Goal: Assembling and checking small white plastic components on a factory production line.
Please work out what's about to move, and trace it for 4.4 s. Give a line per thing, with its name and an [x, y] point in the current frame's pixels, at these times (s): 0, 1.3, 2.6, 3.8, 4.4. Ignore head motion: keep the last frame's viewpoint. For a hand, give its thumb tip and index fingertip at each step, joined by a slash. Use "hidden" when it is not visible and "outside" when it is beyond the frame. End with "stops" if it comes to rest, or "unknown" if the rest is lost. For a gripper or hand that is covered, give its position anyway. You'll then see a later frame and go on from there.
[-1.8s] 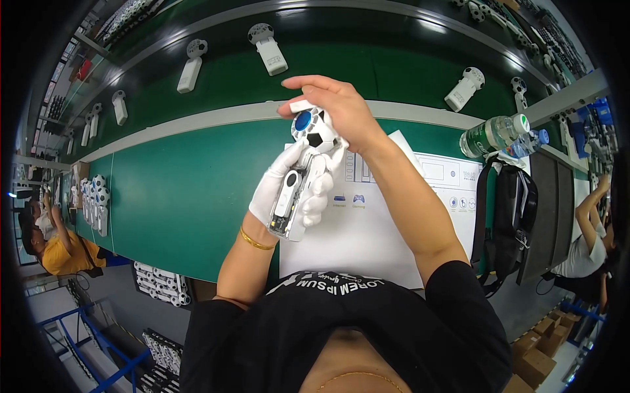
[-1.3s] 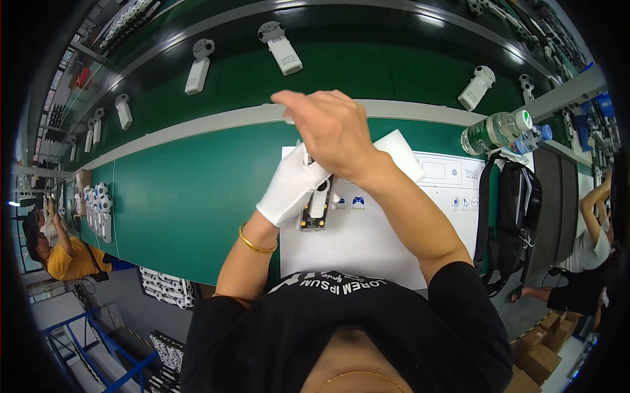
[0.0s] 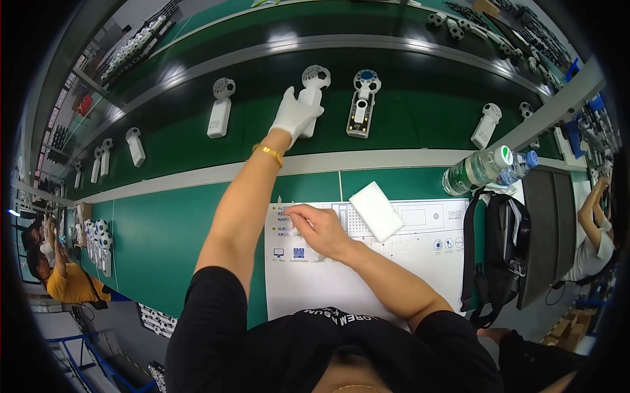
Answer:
white soccer-ball handheld fan: [311, 96] [266, 227] [247, 243] [269, 219] [274, 276]
white wiping cloth: [295, 226] [333, 220] [296, 198] hidden [333, 211]
left hand: [315, 108]/[295, 90] [290, 228]/[279, 209] [283, 226]/[279, 220] [290, 224]/[277, 200] [315, 259]/[318, 235]
right hand: [294, 217]/[287, 212] [309, 188]/[314, 179] [326, 213]/[310, 209] [377, 203]/[366, 186] [274, 199]/[261, 200]

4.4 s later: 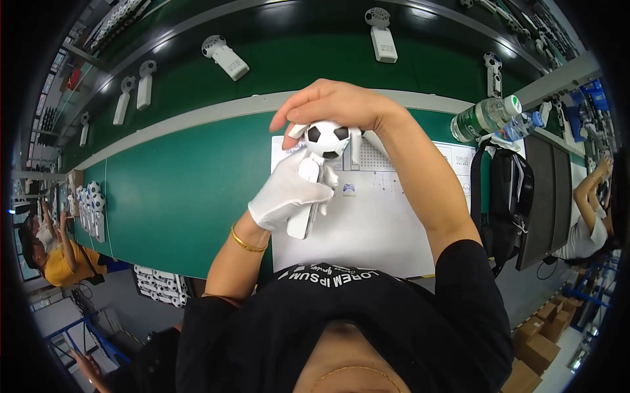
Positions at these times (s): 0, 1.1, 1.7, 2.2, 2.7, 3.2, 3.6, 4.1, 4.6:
white soccer-ball handheld fan: [315, 175] [331, 33] [497, 40] stops
white soccer-ball handheld fan: [381, 35] [413, 34] [301, 74] [255, 164] [252, 169] [231, 183] [209, 186] [289, 43] [287, 35]
white soccer-ball handheld fan: [225, 57] [225, 57] [225, 57] [225, 57] [225, 57] [225, 57] [225, 57] [225, 57] [339, 30]
white wiping cloth: [352, 138] [423, 89] [354, 150] [345, 146] [334, 142] [322, 137] [332, 138] [412, 93] [399, 115]
left hand: [333, 187]/[334, 165] [333, 38]/[325, 38] [327, 74]/[325, 71] [310, 137]/[294, 127] [303, 147]/[293, 133] [300, 142]/[314, 146] [283, 128]/[317, 149] [317, 51]/[300, 43] [334, 62]/[312, 44]
right hand: [292, 122]/[275, 127] [411, 51]/[426, 54] [327, 116]/[325, 117] [256, 93]/[241, 79] [262, 103]/[251, 90] [295, 68]/[273, 57] [302, 68]/[279, 56] [391, 46]/[401, 38] [363, 66]/[359, 68]

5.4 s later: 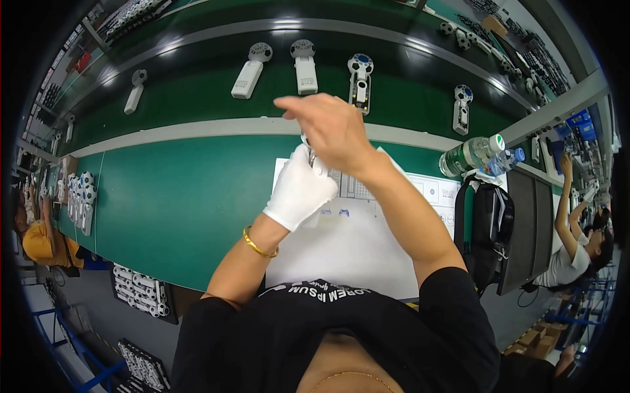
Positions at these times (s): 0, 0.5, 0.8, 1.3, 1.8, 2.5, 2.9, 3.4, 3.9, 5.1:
white soccer-ball handheld fan: [315, 162] [317, 172] [325, 176] [313, 174] [261, 74] [286, 68] stops
white soccer-ball handheld fan: [304, 67] [304, 67] [304, 67] [304, 67] [364, 69] [316, 114] [315, 140] [322, 161] [301, 179] [297, 96]
white soccer-ball handheld fan: [251, 70] [251, 70] [251, 70] [251, 70] [251, 70] [251, 70] [251, 70] [251, 70] [251, 70] [415, 84]
white wiping cloth: hidden hidden [352, 156] [315, 113] [387, 125] [352, 178] [375, 153] [356, 147] hidden [419, 137]
left hand: [331, 170]/[321, 156] [326, 181]/[320, 165] [329, 181]/[342, 174] [310, 157]/[334, 170] [274, 87]/[261, 76] [337, 113]/[329, 105] [328, 158]/[316, 143] [329, 179]/[324, 161] [300, 146]/[331, 175] [280, 72]/[317, 82]
right hand: [302, 116]/[285, 102] [299, 118]/[287, 114] [319, 101]/[291, 98] [316, 104]/[303, 90] [366, 81]/[381, 80] [328, 159]/[323, 154] [368, 110]/[358, 101] [298, 110]/[287, 116] [310, 106]/[299, 85] [406, 103]/[423, 103]

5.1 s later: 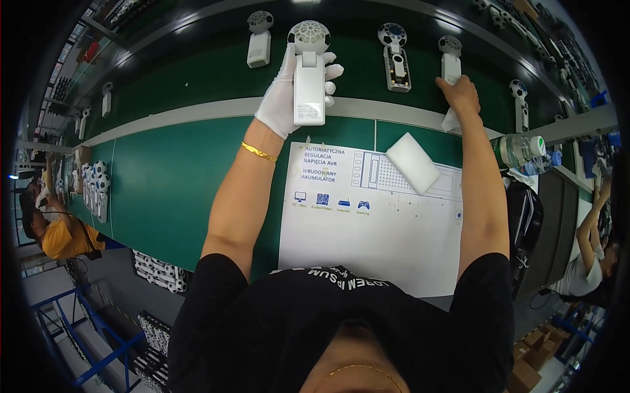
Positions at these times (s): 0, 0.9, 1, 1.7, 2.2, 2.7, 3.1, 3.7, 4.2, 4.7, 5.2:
white soccer-ball handheld fan: [309, 75] [492, 87] stops
white soccer-ball handheld fan: [450, 62] [334, 102] [312, 119] [303, 140] [301, 139] [346, 147] [368, 163] [370, 159] [319, 52] [458, 77] [458, 77]
white soccer-ball handheld fan: [259, 38] [259, 38] [259, 38] [259, 38] [259, 38] [259, 38] [259, 38] [259, 38] [423, 54] [413, 60] [305, 140]
white wiping cloth: [451, 121] [380, 157] [365, 165] [350, 180] [347, 178] [375, 149] [396, 127] [379, 88] [444, 114] [426, 141] [346, 197]
left hand: [289, 47]/[334, 57] [327, 117]/[341, 98] [309, 108]/[331, 92] [274, 95]/[333, 90] [273, 95]/[329, 92] [358, 144]/[339, 121] [373, 164]/[370, 160] [355, 127]/[378, 147] [318, 53]/[312, 52] [316, 75]/[314, 68] [288, 125]/[314, 118]
right hand: [438, 81]/[457, 83] [353, 160]/[353, 136] [330, 174]/[347, 121] [315, 195]/[333, 138] [318, 188]/[329, 139] [346, 92]/[325, 69] [342, 99]/[322, 105] [378, 61]/[364, 54] [422, 73]/[440, 75] [417, 90]/[409, 93] [322, 202]/[333, 167]

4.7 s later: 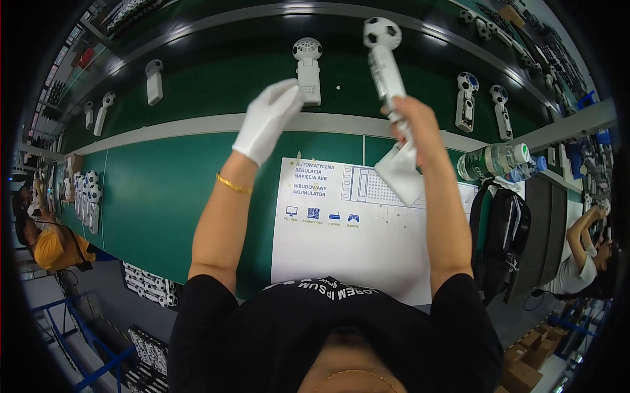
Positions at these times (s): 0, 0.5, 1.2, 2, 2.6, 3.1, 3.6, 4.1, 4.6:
white soccer-ball handheld fan: [387, 71] [273, 165] [262, 181] [291, 205] [331, 212] [291, 117] [317, 73] stops
white soccer-ball handheld fan: [154, 82] [154, 82] [154, 82] [154, 82] [154, 82] [154, 82] [154, 82] [237, 57] [230, 158]
white wiping cloth: [404, 152] [322, 212] [320, 214] hidden hidden [337, 163] [320, 170] [321, 172] [332, 167]
left hand: [292, 89]/[292, 82] [263, 142]/[289, 134] [242, 133]/[286, 127] [326, 173]/[318, 155] [306, 161]/[329, 178] [310, 94]/[306, 97] [313, 57]/[291, 39] [260, 57]/[242, 54] [287, 144]/[286, 137]
right hand: [393, 101]/[386, 104] [299, 217]/[309, 181] [296, 221]/[306, 175] [288, 131]/[271, 117] [328, 111]/[316, 86] [344, 123]/[335, 119] [316, 135]/[309, 131] [314, 136]/[310, 132] [332, 121]/[325, 118]

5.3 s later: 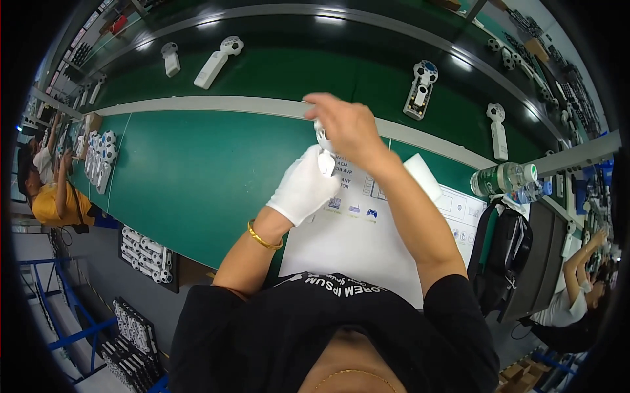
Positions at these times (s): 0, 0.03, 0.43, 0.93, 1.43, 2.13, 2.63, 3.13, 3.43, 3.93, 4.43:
white soccer-ball handheld fan: [325, 159] [323, 163] [314, 167] [269, 159] [259, 151] [257, 155] [268, 167] [262, 166] stops
white wiping cloth: [320, 131] [323, 132] [359, 143] [345, 142] [332, 140] hidden hidden hidden hidden hidden hidden
white foam sponge block: [423, 177] [423, 177] [423, 177] [423, 177] [423, 177] [389, 163] [360, 141] [335, 129] [339, 128] [353, 146] [364, 145]
left hand: [334, 172]/[328, 155] [334, 172]/[327, 155] [332, 180]/[333, 172] [290, 138]/[314, 155] [272, 132]/[300, 147] [276, 135]/[298, 151] [289, 146]/[305, 164] [282, 144]/[298, 160] [279, 144]/[297, 161] [274, 140]/[298, 158] [287, 148]/[306, 178]
right hand: [317, 115]/[308, 106] [314, 118]/[306, 108] [309, 117]/[293, 121] [297, 96]/[289, 81] [337, 100]/[327, 97] [369, 158]/[383, 130] [347, 164]/[339, 137] [325, 154]/[305, 129] [332, 151]/[316, 129] [355, 140]/[355, 117] [309, 101]/[297, 92]

